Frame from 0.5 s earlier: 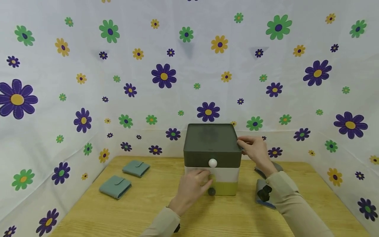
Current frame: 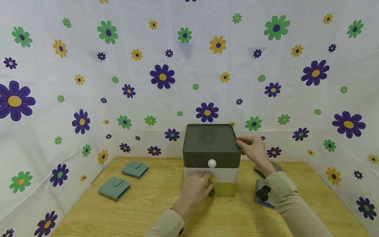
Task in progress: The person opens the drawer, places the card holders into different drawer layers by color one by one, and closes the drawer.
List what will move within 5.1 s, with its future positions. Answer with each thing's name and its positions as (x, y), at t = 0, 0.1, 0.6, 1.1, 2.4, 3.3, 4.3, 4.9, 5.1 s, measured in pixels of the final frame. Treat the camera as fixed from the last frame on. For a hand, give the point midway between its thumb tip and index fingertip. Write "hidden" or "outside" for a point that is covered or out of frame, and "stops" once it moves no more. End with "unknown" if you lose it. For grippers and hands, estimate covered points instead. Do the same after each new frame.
white drawer with yellow-green knob: (216, 176) (216, 176) (216, 178) (215, 179) (212, 188) (213, 191) stops
left hand: (205, 178) (205, 178) (204, 179) (204, 180) (206, 197) (208, 205) (208, 206) (196, 192) (184, 182)

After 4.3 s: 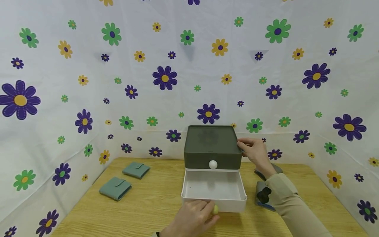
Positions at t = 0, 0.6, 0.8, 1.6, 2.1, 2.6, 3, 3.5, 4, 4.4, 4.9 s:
green card holder: (115, 188) (115, 188) (115, 188) (115, 188) (115, 188) (115, 188) (117, 186) (118, 183) (118, 181) (122, 181) (127, 174)
left hand: (209, 207) (197, 193) (185, 183) (164, 175) (145, 176) (126, 180) (126, 180) (122, 183) (122, 182) (120, 185) (124, 181)

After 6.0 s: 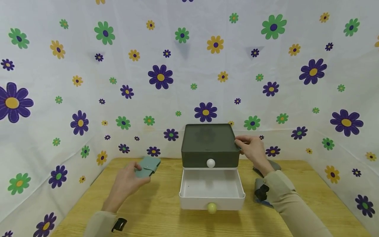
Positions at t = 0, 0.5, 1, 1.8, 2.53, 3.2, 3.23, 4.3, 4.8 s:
green card holder: (147, 167) (156, 168) (169, 174) (190, 182) (196, 180) (199, 179) (199, 179) (196, 184) (196, 184)
left hand: (142, 171) (149, 171) (160, 177) (179, 183) (188, 180) (195, 175) (195, 175) (171, 164) (161, 166)

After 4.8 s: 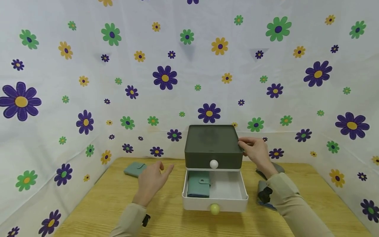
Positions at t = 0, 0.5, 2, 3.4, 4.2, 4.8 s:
green card holder: (135, 169) (135, 169) (138, 169) (143, 171) (146, 172) (148, 173)
left hand: (164, 166) (156, 168) (139, 171) (140, 174) (142, 176) (142, 178)

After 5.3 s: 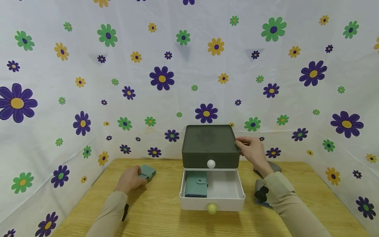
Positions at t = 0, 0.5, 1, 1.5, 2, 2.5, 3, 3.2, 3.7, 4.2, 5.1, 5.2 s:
green card holder: (146, 173) (147, 161) (147, 156) (151, 156) (157, 158) (165, 160) (171, 166) (176, 167) (193, 176) (207, 184) (214, 186) (215, 186)
left hand: (140, 174) (142, 164) (141, 158) (143, 157) (145, 158) (151, 159) (156, 163) (161, 164) (180, 172) (196, 179) (201, 178) (200, 177)

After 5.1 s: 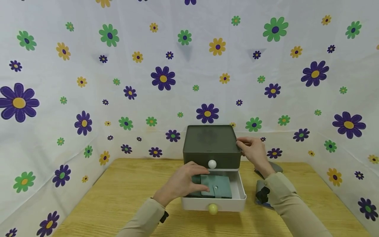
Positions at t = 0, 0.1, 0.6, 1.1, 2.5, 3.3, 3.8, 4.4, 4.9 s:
white drawer with yellow-green knob: (213, 199) (213, 199) (213, 199) (213, 199) (213, 200) (212, 198) (212, 191) (213, 183) (214, 179)
left hand: (202, 178) (201, 177) (197, 178) (200, 185) (207, 207) (209, 203) (208, 196) (207, 186) (207, 181)

